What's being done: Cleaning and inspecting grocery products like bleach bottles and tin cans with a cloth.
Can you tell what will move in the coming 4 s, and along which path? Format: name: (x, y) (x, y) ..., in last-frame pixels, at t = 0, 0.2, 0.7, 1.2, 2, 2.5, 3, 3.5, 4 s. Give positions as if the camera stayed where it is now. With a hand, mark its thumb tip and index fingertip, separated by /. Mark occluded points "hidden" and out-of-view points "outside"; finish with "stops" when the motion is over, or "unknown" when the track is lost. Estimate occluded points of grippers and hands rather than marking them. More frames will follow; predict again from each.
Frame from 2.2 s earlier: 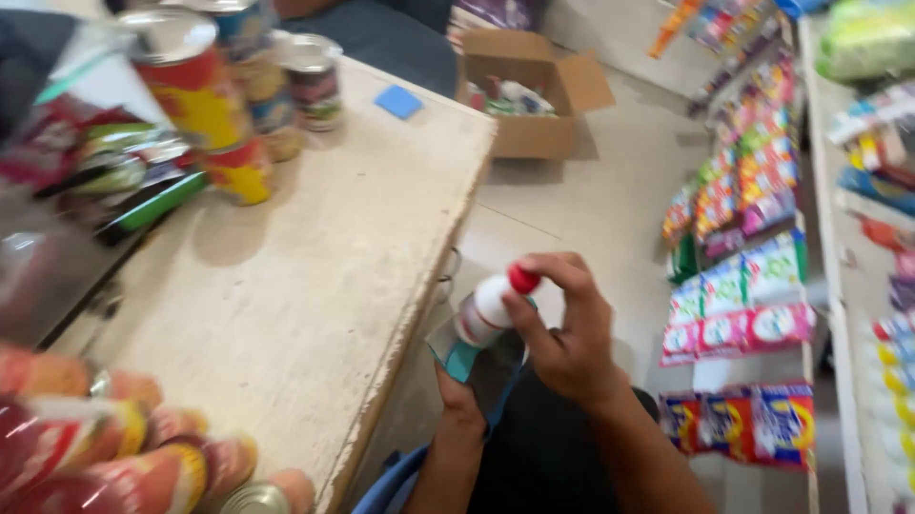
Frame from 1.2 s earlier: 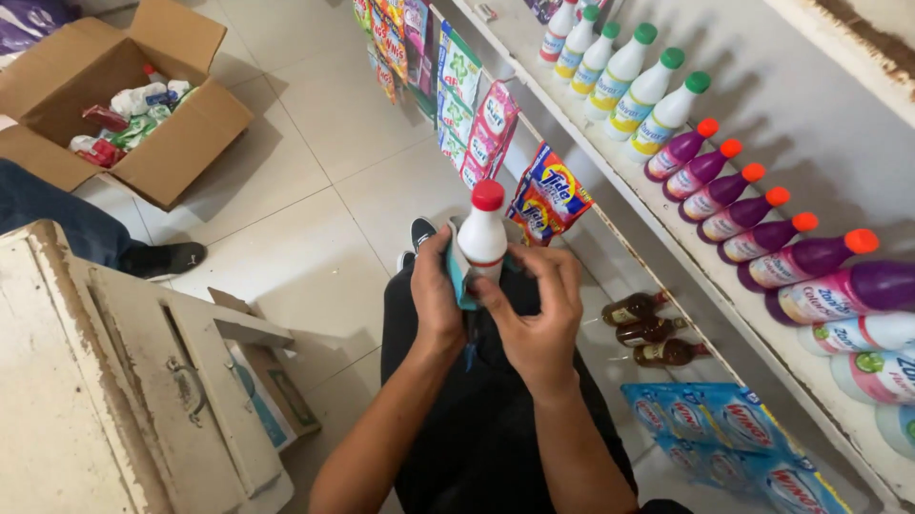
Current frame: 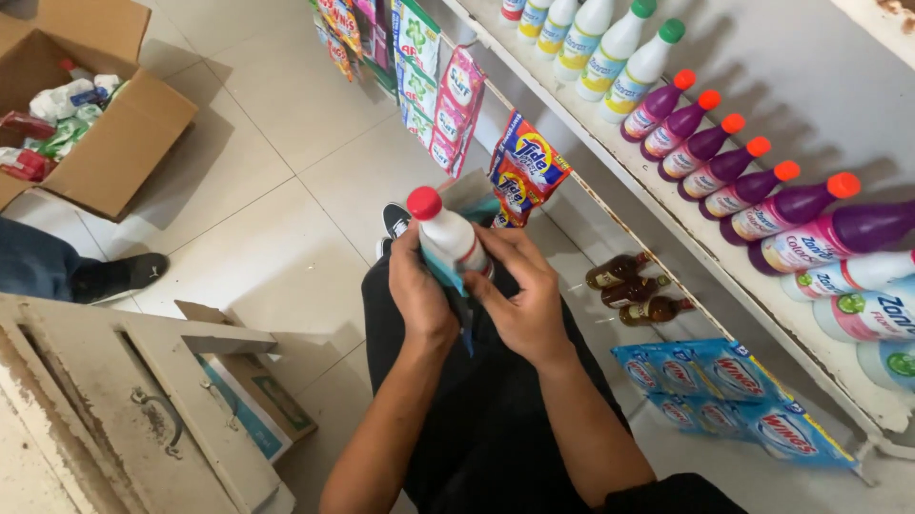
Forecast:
small white bleach bottle with red cap: (452, 237) (468, 215) (459, 232) (471, 215) (469, 230) (502, 214) (493, 224) (499, 237) (505, 251)
teal and grey cleaning cloth: (443, 271) (459, 255) (455, 262) (461, 255) (467, 260) (488, 253) (467, 259) (464, 273) (475, 279)
left hand: (410, 228)/(424, 220) (417, 220)/(432, 215) (415, 220)/(431, 213) (418, 219)/(437, 228) (433, 212)/(459, 207) (516, 254)/(494, 187) (434, 223)/(475, 199) (438, 242)/(476, 236) (464, 252)/(503, 242)
right hand: (459, 274)/(470, 231) (472, 266)/(481, 228) (467, 278)/(479, 234) (480, 272)/(487, 235) (472, 285)/(484, 245) (497, 272)/(509, 239) (483, 272)/(500, 241) (491, 281)/(506, 253) (495, 295)/(513, 259)

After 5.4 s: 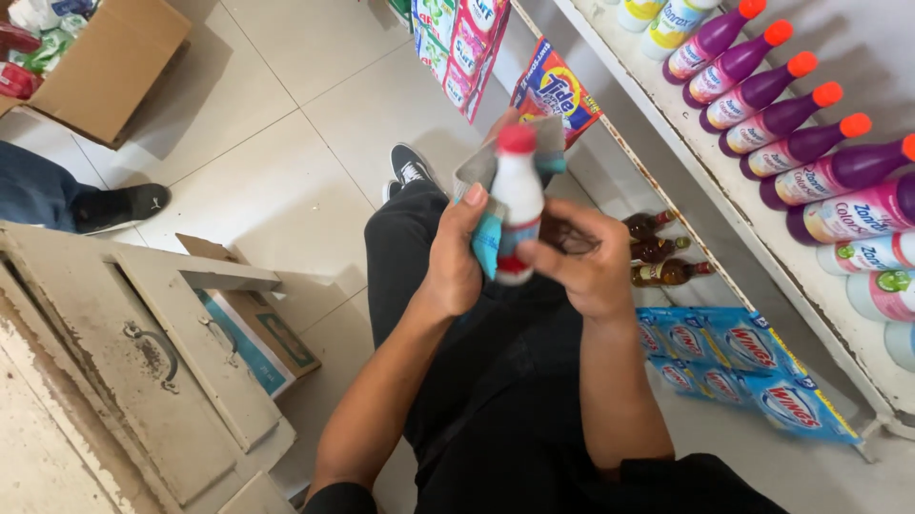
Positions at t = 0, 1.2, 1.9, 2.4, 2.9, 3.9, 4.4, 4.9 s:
small white bleach bottle with red cap: (516, 204) (545, 174) (548, 167) (544, 172) (542, 169) (547, 172) (525, 178) (508, 198)
left hand: (479, 192)/(521, 174) (497, 190)/(539, 117) (502, 188)/(542, 122) (497, 187)/(543, 124) (493, 183)/(544, 127) (480, 184)/(526, 146) (471, 181)/(505, 151) (469, 181)/(513, 164)
right hand: (515, 248)/(532, 205) (536, 215)/(556, 174) (533, 210)/(561, 165) (528, 213)/(562, 164) (525, 213)/(559, 162) (530, 212)/(568, 159) (504, 223)/(538, 173) (494, 238)/(525, 186)

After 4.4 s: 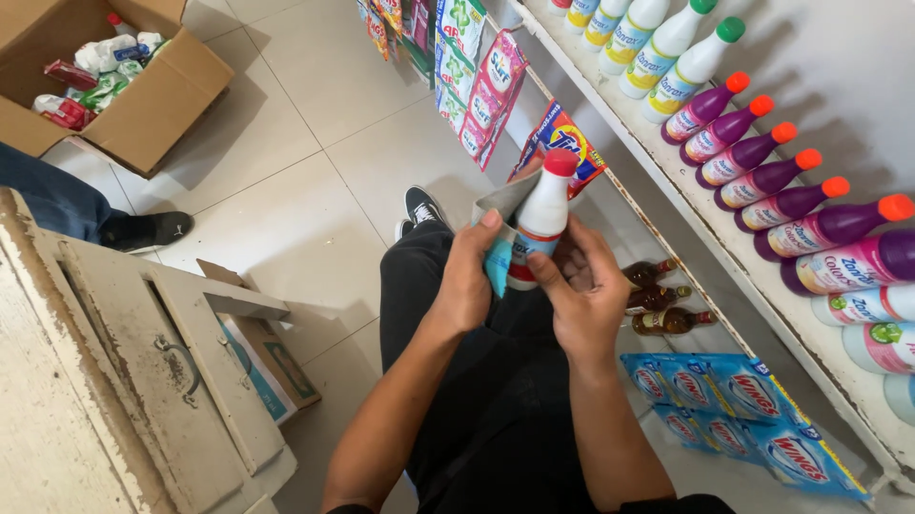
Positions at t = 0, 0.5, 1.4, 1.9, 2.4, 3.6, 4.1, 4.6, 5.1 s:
small white bleach bottle with red cap: (542, 220) (526, 236) (535, 231) (539, 230) (544, 229) (543, 223) stops
left hand: (494, 220)/(525, 196) (493, 219)/(532, 207) (493, 218)/(531, 221) (498, 219)/(536, 181) (499, 216)/(537, 186) (502, 215)/(540, 192) (499, 203)/(517, 229) (490, 215)/(529, 197) (490, 214)/(528, 201)

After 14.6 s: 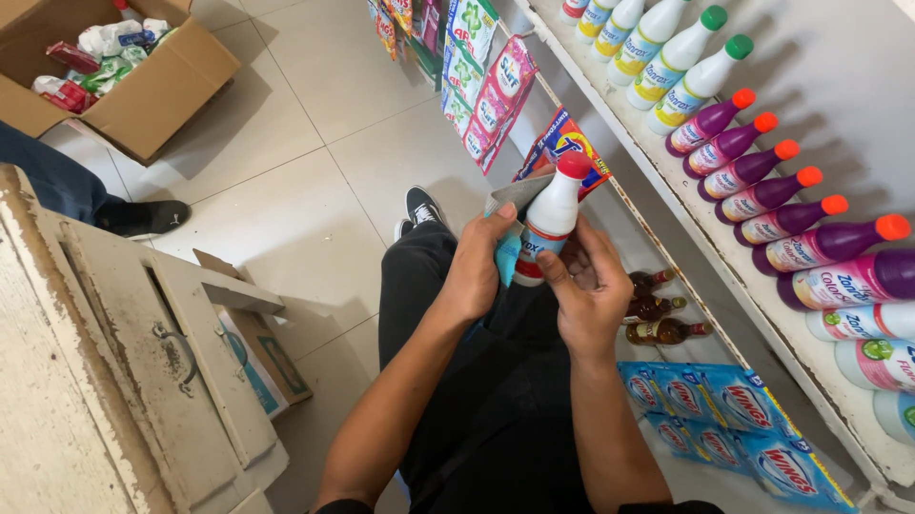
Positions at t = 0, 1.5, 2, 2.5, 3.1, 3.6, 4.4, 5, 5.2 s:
left hand: (505, 211)/(537, 203) (505, 205)/(527, 211) (508, 198)/(525, 219) (513, 197)/(522, 224) (503, 208)/(533, 211) (506, 204)/(526, 219) (504, 203)/(525, 218) (511, 198)/(512, 237) (510, 203)/(520, 235)

